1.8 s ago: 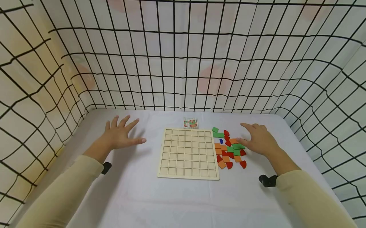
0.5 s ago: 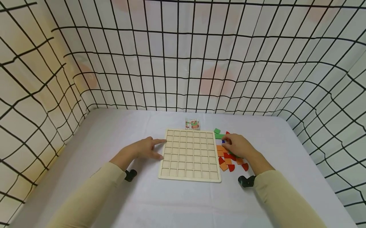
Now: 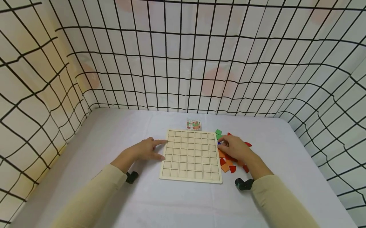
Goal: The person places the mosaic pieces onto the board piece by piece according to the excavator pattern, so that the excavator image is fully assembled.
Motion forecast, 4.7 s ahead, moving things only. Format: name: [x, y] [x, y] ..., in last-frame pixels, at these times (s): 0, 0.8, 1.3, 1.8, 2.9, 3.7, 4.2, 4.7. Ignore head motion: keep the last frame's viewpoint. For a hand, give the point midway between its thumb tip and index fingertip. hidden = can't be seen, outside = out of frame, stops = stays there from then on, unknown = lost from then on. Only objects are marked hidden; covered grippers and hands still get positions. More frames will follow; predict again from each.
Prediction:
orange square tile: hidden [241, 144] [241, 144] hidden [242, 143] [242, 142] [232, 141] [216, 153]
right hand: [220, 145] [215, 147] [215, 148] [221, 144] [245, 143] [245, 144] [234, 143] [218, 153]

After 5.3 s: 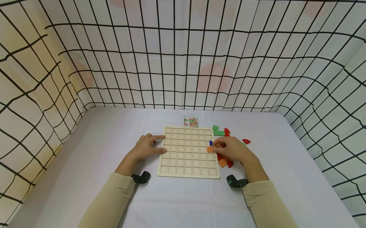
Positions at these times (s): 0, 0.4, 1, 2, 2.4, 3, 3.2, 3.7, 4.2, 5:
red quarter-circle tile: [225, 152] [225, 152] [225, 152] [219, 148] [212, 157] stops
right hand: [215, 149] [227, 149] [226, 151] [220, 151] [216, 156] [215, 157] [215, 157] [217, 156] [225, 152] [230, 164]

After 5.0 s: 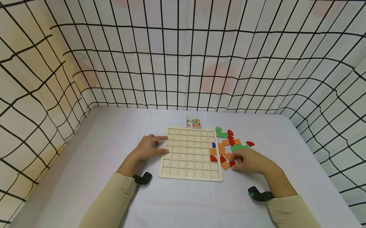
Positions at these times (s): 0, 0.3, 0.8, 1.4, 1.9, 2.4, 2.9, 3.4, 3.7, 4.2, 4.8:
red quarter-circle tile: [232, 164] [233, 160] [226, 159] [216, 163] [213, 165] stops
orange square tile: [229, 156] [229, 156] hidden hidden hidden hidden hidden [228, 155] [229, 155] [228, 154] [208, 165]
right hand: [233, 166] [233, 162] [226, 162] [217, 166] [217, 168] [216, 167] [226, 157] [231, 156] [232, 156] [230, 156] [211, 168]

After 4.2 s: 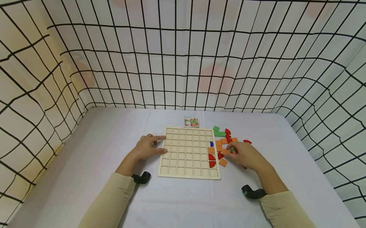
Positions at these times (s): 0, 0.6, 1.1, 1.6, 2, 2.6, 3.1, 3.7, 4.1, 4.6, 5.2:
orange square tile: [225, 153] [206, 163] stops
orange square tile: [223, 163] [223, 163] [223, 163] [223, 163] [223, 162] [222, 160] [218, 156] [208, 156] [206, 156] stops
right hand: [227, 154] [209, 166] [209, 166] [222, 157] [226, 163] [228, 161] [223, 158] [212, 158] [209, 157] [209, 159] [224, 148]

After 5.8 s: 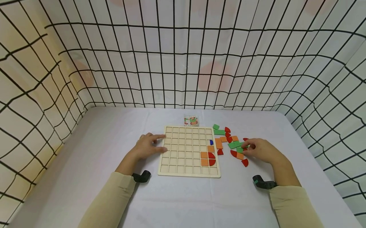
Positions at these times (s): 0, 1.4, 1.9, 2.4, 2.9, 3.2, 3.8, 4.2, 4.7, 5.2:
green square tile: [240, 150] [228, 148] [213, 148] [207, 147] [203, 148] stops
right hand: [243, 151] [232, 150] [217, 150] [210, 148] [207, 150] [207, 150] [232, 140] [234, 146] [234, 147] [229, 146]

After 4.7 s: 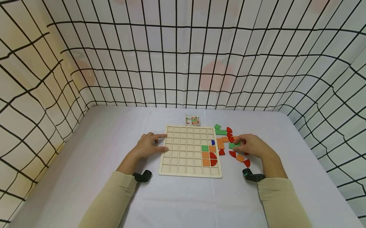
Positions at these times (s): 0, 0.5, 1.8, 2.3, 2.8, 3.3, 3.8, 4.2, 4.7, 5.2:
green square tile: [232, 146] [227, 145] [204, 142] stops
red quarter-circle tile: [229, 130] [229, 130] [229, 130] [229, 130] [229, 130] [229, 130] [229, 130] [228, 129] [229, 128] [215, 130]
right hand: [236, 147] [231, 146] [208, 142] [212, 136] [227, 128] [231, 130] [231, 130] [230, 130] [230, 129] [216, 131]

